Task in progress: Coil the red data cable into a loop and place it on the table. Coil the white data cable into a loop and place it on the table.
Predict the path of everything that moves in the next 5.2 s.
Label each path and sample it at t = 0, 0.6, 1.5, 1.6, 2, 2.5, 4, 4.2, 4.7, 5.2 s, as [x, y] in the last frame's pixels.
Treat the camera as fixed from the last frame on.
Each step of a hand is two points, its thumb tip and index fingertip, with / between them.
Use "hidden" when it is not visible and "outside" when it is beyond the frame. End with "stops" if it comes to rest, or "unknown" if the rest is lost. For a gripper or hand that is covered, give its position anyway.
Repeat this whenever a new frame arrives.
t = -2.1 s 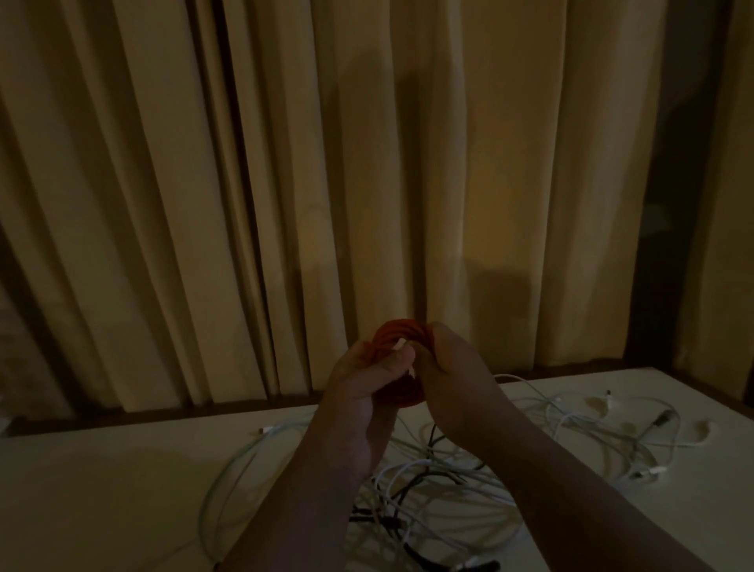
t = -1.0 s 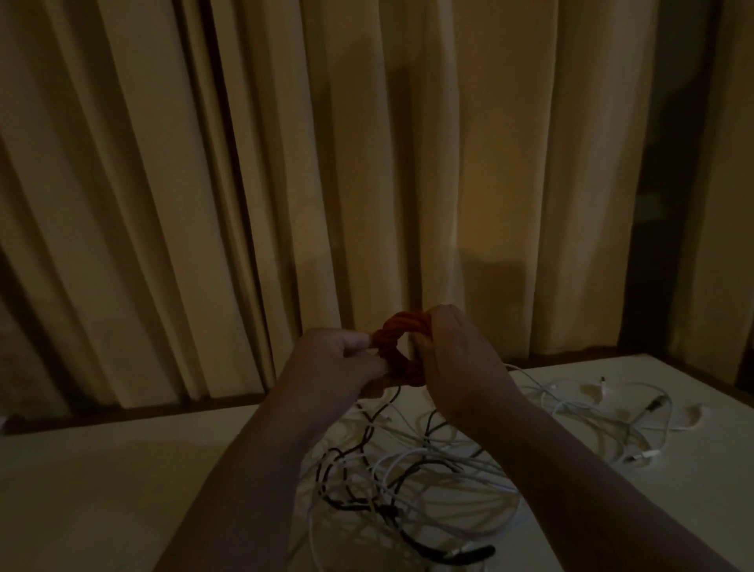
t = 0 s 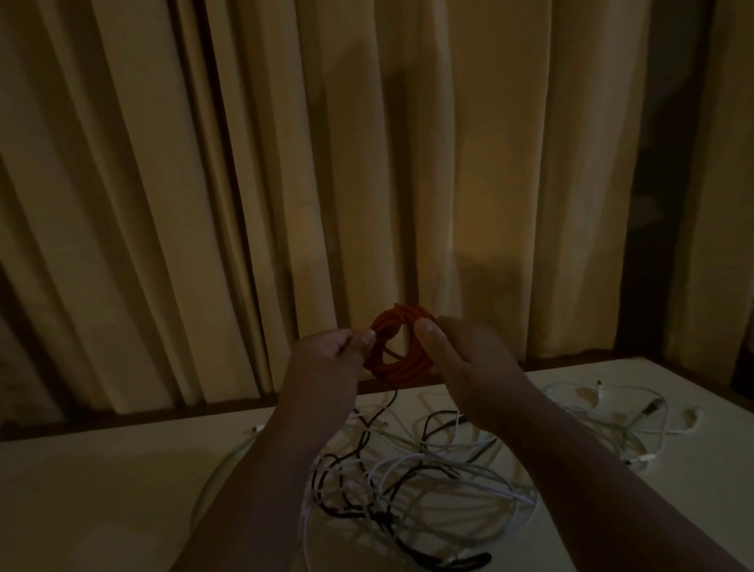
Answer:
red data cable: [401, 343] [390, 339] [427, 350] [426, 346] [420, 369] [413, 378] outside outside outside outside
left hand: [367, 324]/[387, 348] [352, 314]/[365, 313] [365, 322]/[374, 330] [356, 321]/[366, 328] [374, 361]/[382, 374] [381, 367]/[393, 376] outside outside outside outside
right hand: [418, 315]/[406, 350] [392, 340]/[411, 385] [435, 365]/[394, 317] [437, 363]/[393, 312] [410, 363]/[409, 341] [407, 359]/[397, 359] outside outside outside outside

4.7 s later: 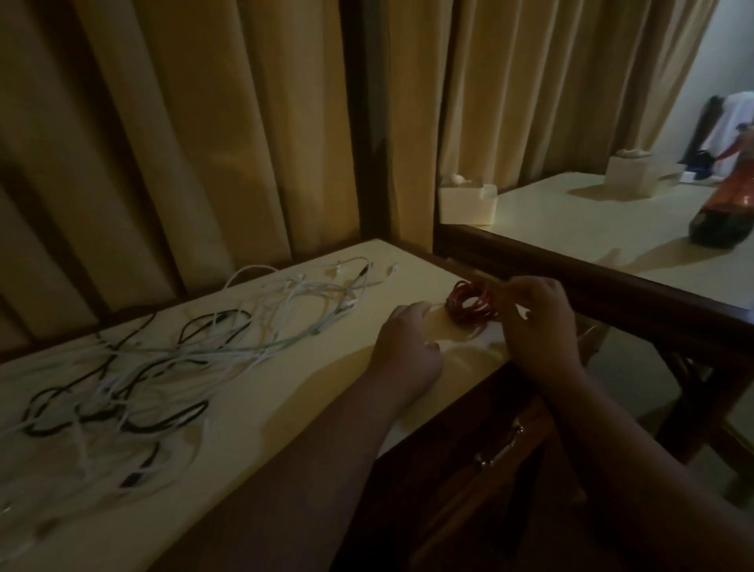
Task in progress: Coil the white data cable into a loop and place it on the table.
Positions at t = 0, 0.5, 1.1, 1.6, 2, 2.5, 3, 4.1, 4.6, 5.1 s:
white data cable: hidden hidden [129, 403] [8, 236] [107, 232] [47, 262] [17, 230] [31, 248] [100, 201] [92, 248]
left hand: [433, 341]/[429, 298] [120, 446]/[150, 442] [107, 456]/[104, 460] [11, 245]/[38, 252] [75, 263]/[102, 294] outside/[14, 263] [32, 231]/[65, 249] [14, 223]/[46, 249] [93, 252]/[111, 279] [75, 269]/[86, 285]
right hand: [497, 298]/[497, 283] [212, 435]/[193, 425] [163, 376]/[161, 407] outside [97, 189]/[79, 183] [80, 262]/[83, 291] [95, 133]/[29, 188] [83, 146]/[55, 232] [172, 128]/[89, 163] [66, 158]/[84, 202]

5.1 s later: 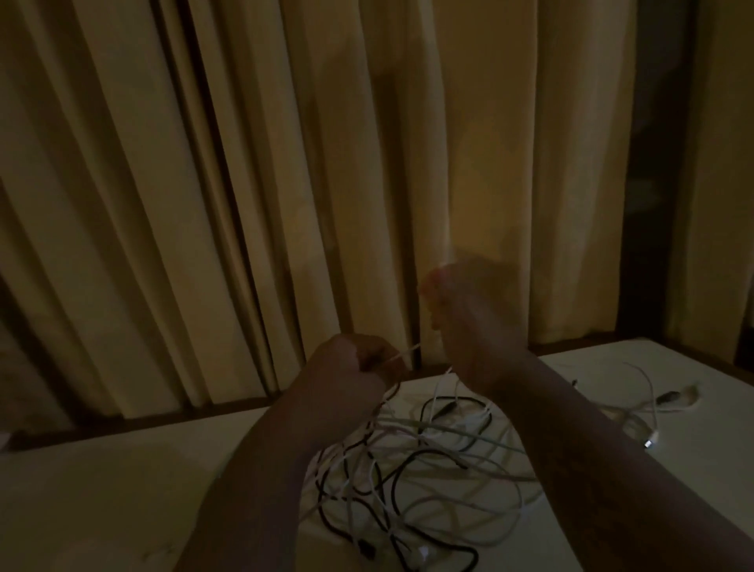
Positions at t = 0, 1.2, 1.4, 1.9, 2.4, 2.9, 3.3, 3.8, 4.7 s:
white data cable: [422, 342] [453, 290] [454, 298] [411, 359] [403, 318] [430, 313] [425, 371] [421, 350] [390, 353]
left hand: [399, 356]/[409, 375] [417, 355]/[420, 377] [398, 347]/[404, 369] [388, 337]/[386, 338] [397, 327]/[417, 341] [400, 353]/[408, 369] [412, 349]/[409, 347] [395, 344]/[383, 337] [366, 336]/[374, 344]
right hand: [433, 263]/[419, 297] [507, 229]/[442, 262] [464, 242]/[432, 286] [412, 286]/[405, 377] [484, 245]/[439, 295] [441, 251]/[404, 296] [388, 311]/[392, 376] [413, 314]/[408, 349] [393, 316]/[393, 353]

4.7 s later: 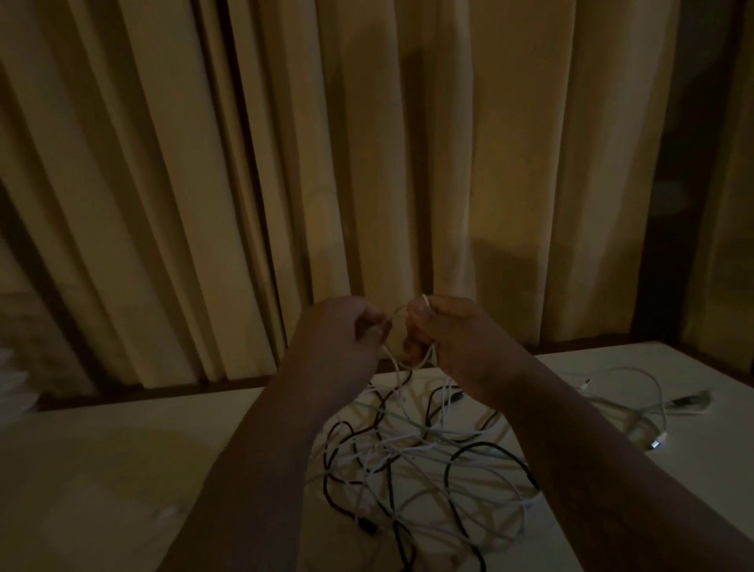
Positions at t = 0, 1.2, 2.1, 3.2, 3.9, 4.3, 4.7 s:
white data cable: [409, 337] [417, 325] [416, 329] [414, 323] [430, 337] [409, 315] [409, 306]
left hand: [386, 320]/[393, 328] [394, 304]/[406, 310] [398, 312]/[412, 308] [415, 329]/[402, 311] [376, 314]/[387, 314] [381, 309]/[386, 302] [379, 297]/[394, 296]
right hand: [413, 302]/[413, 338] [431, 286]/[439, 319] [426, 281]/[423, 321] [429, 286]/[425, 316] [439, 317]/[439, 344] [424, 295]/[420, 324] [426, 288]/[418, 317]

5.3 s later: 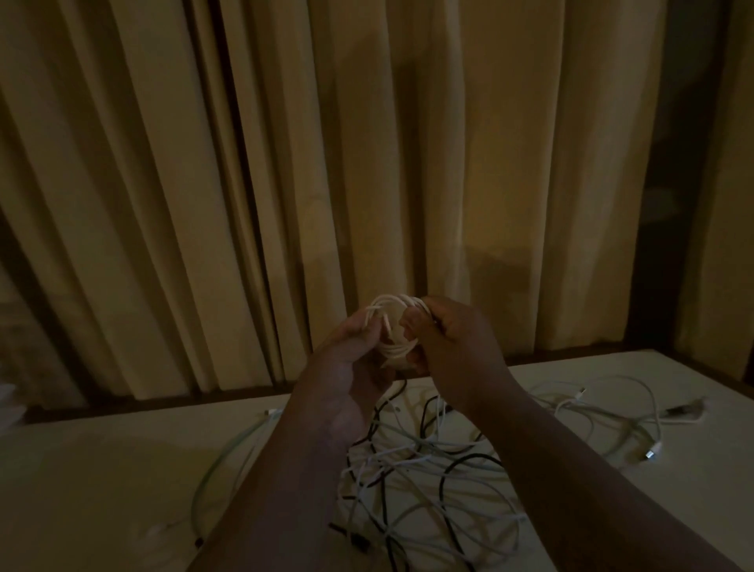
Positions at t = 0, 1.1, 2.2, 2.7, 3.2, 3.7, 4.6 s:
white data cable: [397, 326] [402, 328] [391, 319] [387, 331] [388, 336] [395, 322] [393, 344]
left hand: [385, 324]/[394, 312] [368, 340]/[370, 321] [381, 322]/[381, 322] [369, 325]/[368, 320] [378, 328]/[397, 329] [390, 332]/[374, 307] [369, 338]/[372, 324]
right hand: [412, 307]/[401, 326] [420, 307]/[417, 330] [402, 317]/[379, 326] [407, 330]/[395, 340] [411, 327]/[398, 341] [419, 317]/[405, 329] [419, 337]/[428, 367]

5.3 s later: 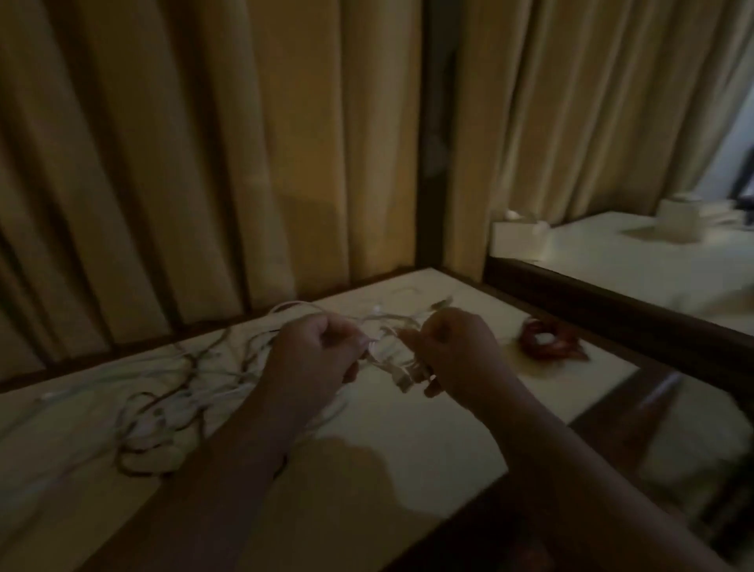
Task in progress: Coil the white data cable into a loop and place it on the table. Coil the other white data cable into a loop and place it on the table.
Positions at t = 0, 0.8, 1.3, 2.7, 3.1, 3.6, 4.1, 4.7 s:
white data cable: [395, 357] [510, 362] [498, 377] hidden hidden hidden hidden hidden
white data cable: hidden hidden hidden [183, 204] [98, 150] [79, 235] [112, 253] [220, 211]
left hand: [364, 337]/[363, 343] [485, 381]/[487, 354] [407, 391]/[437, 369] [24, 198]/[3, 166] outside/[15, 175] outside [119, 236]/[152, 239] [223, 267]/[230, 299]
right hand: [402, 330]/[418, 342] [535, 365]/[522, 370] [500, 364]/[495, 350] [202, 208]/[216, 225] [133, 189]/[149, 211] [171, 335]/[158, 366] [114, 191]/[110, 207] [219, 179]/[190, 180]

